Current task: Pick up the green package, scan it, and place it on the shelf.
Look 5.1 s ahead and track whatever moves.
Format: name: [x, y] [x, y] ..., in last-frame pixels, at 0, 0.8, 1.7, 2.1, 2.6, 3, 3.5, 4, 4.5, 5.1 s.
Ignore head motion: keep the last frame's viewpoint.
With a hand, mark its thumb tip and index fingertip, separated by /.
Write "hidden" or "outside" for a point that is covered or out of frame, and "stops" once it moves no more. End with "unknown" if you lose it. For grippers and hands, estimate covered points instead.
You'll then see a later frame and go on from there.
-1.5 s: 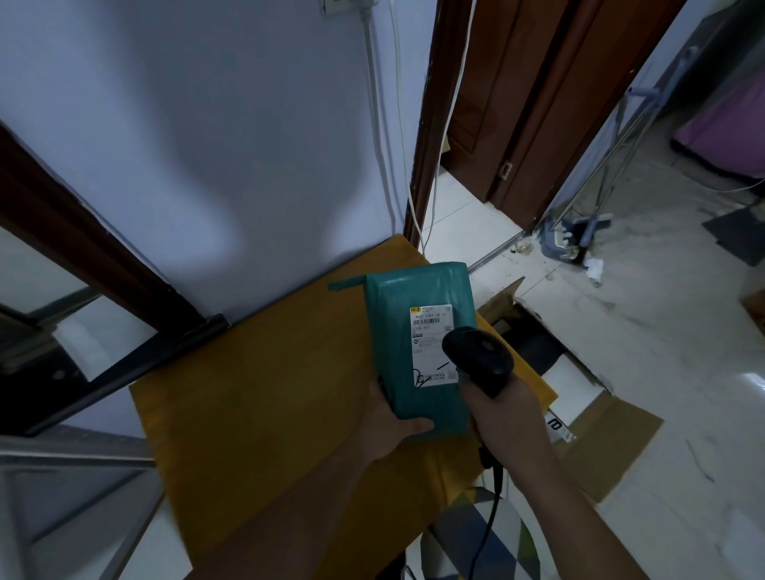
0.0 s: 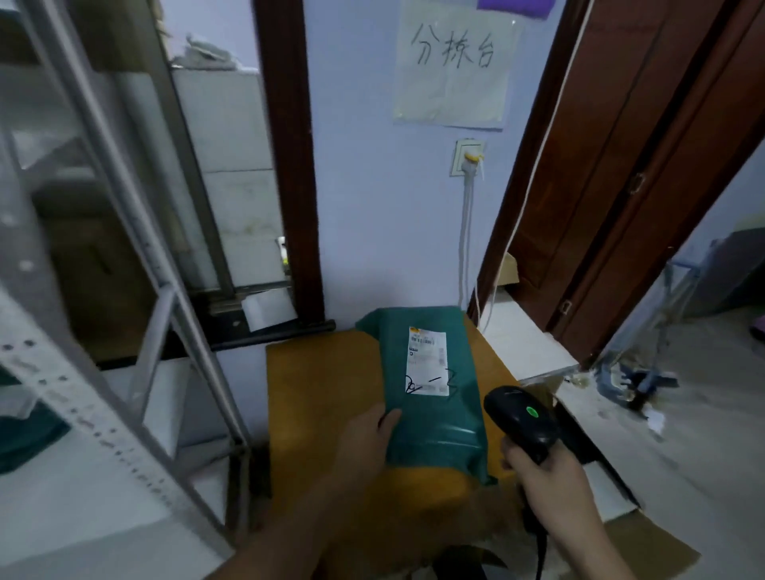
green plastic-wrapped package: [430, 389] [275, 433] outside outside outside outside outside outside stops
black handheld barcode scanner: [522, 423] outside hidden hidden outside outside outside outside [170, 509] [308, 415]
left hand: [396, 409]/[392, 428] outside unknown
right hand: [502, 450]/[508, 461] outside unknown

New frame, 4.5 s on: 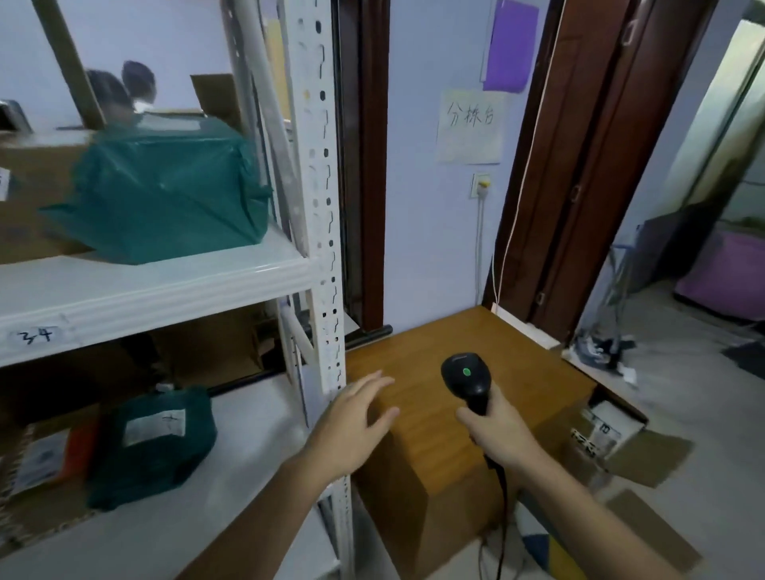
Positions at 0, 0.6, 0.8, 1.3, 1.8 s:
black handheld barcode scanner: [467, 380] [434, 375] [422, 395] [414, 409] [416, 409]
left hand: [399, 404]/[396, 372] [426, 390]/[412, 372] [420, 394]/[405, 378] [408, 401]/[392, 385] [409, 406]/[395, 390]
right hand: [456, 410]/[463, 390] [434, 396]/[439, 385] [418, 413]/[428, 403] [409, 424]/[424, 405] [411, 425]/[431, 412]

